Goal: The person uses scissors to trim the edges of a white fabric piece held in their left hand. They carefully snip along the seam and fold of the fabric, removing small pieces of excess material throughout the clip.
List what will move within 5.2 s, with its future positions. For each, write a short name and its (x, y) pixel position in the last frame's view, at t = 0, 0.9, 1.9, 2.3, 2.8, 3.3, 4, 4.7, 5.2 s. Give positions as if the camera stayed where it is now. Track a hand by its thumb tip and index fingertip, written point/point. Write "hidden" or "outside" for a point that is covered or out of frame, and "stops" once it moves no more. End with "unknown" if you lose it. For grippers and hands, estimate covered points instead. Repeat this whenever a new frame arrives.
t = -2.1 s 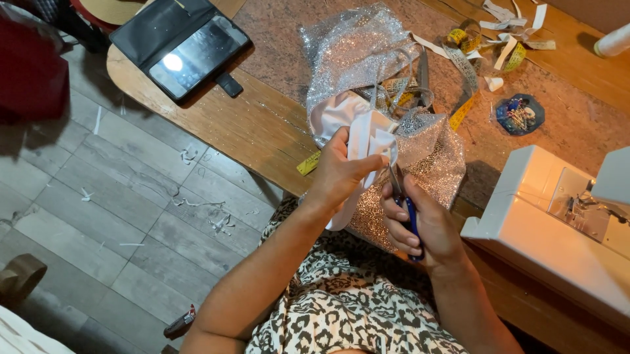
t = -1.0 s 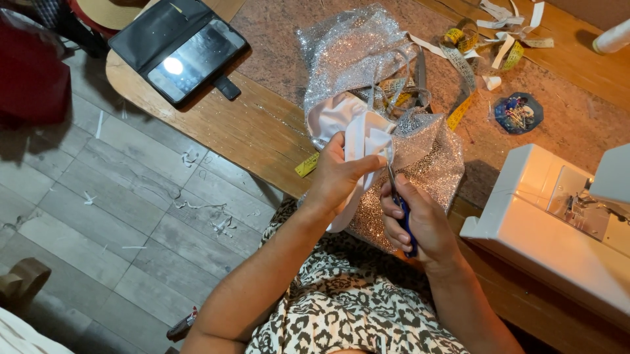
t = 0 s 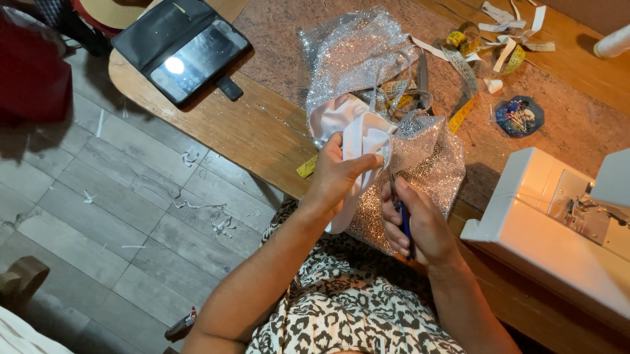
blue-handled thread snip scissors: (401, 204) (425, 164) (426, 160) (428, 161) (423, 159) (421, 158) (403, 173) (413, 182) (421, 172)
right hand: (400, 178)/(380, 195) (394, 163)/(411, 151) (394, 164)/(413, 150) (398, 162)/(413, 149) (397, 156)/(400, 145) (414, 157)/(403, 154) (388, 171)/(399, 178) (377, 181)/(382, 182) (394, 169)/(390, 169)

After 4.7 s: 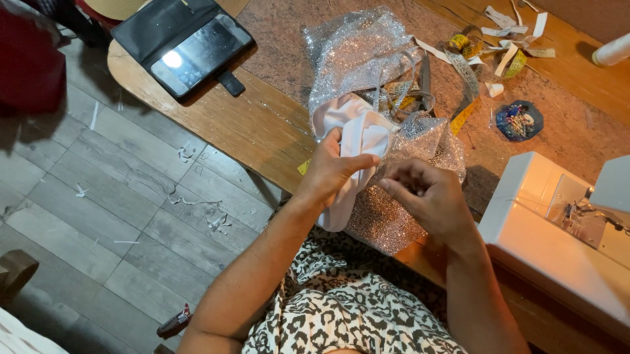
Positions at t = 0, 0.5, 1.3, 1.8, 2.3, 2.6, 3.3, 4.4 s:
blue-handled thread snip scissors: (415, 183) (423, 173) (424, 155) (392, 178) (420, 143) (423, 135) (517, 68) (452, 160)
white fabric garment with glittery silver mesh: (364, 135) (367, 134) (372, 124) (356, 135) (361, 126) (365, 130) (428, 104) (396, 130)
left hand: (378, 159)/(364, 137) (386, 163)/(367, 139) (379, 140)/(368, 121) (351, 107)/(330, 101) (379, 138)/(358, 119) (386, 165)/(367, 126) (435, 144)/(433, 104) (411, 150)/(401, 142)
right hand: (380, 181)/(384, 182) (397, 170)/(392, 170) (401, 136)/(395, 132) (375, 172)/(369, 172) (386, 130)/(397, 128) (392, 125)/(392, 129) (480, 42)/(473, 62) (419, 148)/(420, 153)

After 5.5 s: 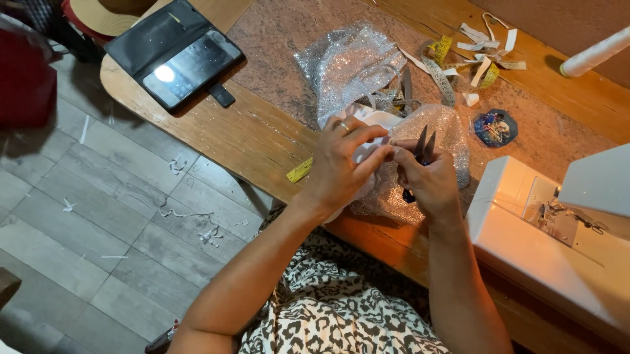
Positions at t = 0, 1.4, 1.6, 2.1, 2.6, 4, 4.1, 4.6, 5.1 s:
blue-handled thread snip scissors: (421, 157) (413, 159) (416, 162) (417, 172) (410, 167) (405, 201) (405, 201) (405, 200) (418, 199)
left hand: (386, 145)/(385, 136) (371, 163)/(370, 164) (373, 164)/(372, 165) (380, 163)/(377, 163) (377, 163)/(377, 166) (383, 166)/(381, 164) (382, 165)/(381, 163) (385, 166)/(382, 166) (383, 164)/(377, 163)
right hand: (396, 149)/(392, 147) (388, 149)/(386, 151) (390, 152)/(388, 154) (388, 160)/(387, 165) (389, 163)/(392, 166) (401, 175)/(382, 188) (402, 176)/(383, 189) (399, 176)/(384, 186) (416, 172)/(402, 175)

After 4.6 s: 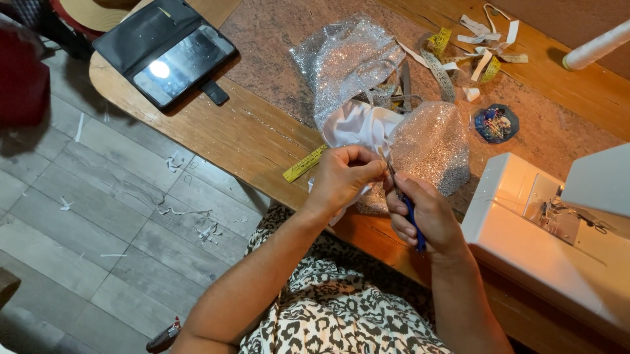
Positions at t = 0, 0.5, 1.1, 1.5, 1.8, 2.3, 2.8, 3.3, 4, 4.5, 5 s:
blue-handled thread snip scissors: (405, 200) (418, 199) (405, 167) (408, 169) (401, 166) (401, 167) (398, 204) (399, 200) (399, 198) (422, 167) (420, 165)
left hand: (384, 165)/(381, 165) (382, 164)/(376, 162) (388, 156)/(382, 149) (361, 150)/(363, 153) (370, 151)/(369, 155) (378, 161)/(382, 158) (385, 162)/(388, 158) (383, 162)/(388, 159) (380, 161)/(385, 160) stops
right hand: (398, 175)/(383, 186) (416, 171)/(401, 174) (392, 156)/(388, 160) (397, 152)/(397, 162) (386, 156)/(388, 168) (386, 154)/(385, 162) (399, 179)/(380, 196) (398, 174)/(379, 186) (397, 174)/(381, 183) (394, 160)/(408, 148) (393, 161)/(406, 149)

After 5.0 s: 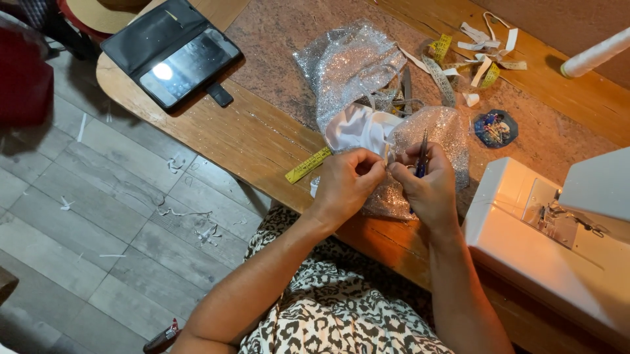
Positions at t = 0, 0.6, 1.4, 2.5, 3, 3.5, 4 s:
blue-handled thread snip scissors: (420, 168) (417, 168) (413, 168) (397, 206) (398, 205) stops
left hand: (385, 164)/(385, 166) (385, 159)/(383, 153) (383, 164)/(380, 164) stops
right hand: (394, 164)/(407, 153) (390, 165)/(403, 154) (388, 166)/(401, 155) (398, 180)/(375, 192) (397, 174)/(380, 195) (398, 178)/(380, 191) (394, 174)/(380, 188)

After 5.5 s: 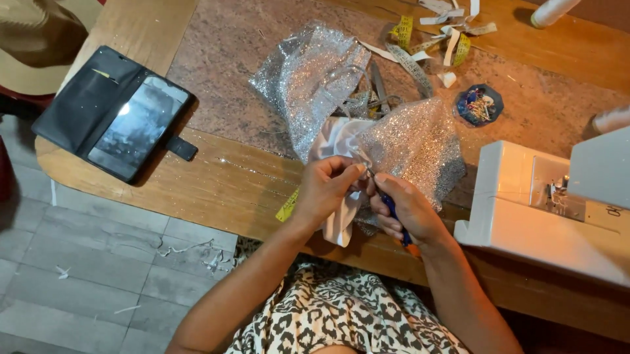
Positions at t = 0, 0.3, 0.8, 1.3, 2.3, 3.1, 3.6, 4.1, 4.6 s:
blue-handled thread snip scissors: (388, 203) (406, 180) (397, 171) (409, 177) (386, 212) (397, 218) (402, 171) stops
right hand: (378, 174)/(367, 189) (375, 176)/(389, 163) (372, 171)/(385, 154) (397, 164)/(394, 162) (381, 187)/(366, 200) (387, 187)/(376, 190) (373, 170)/(388, 155) stops

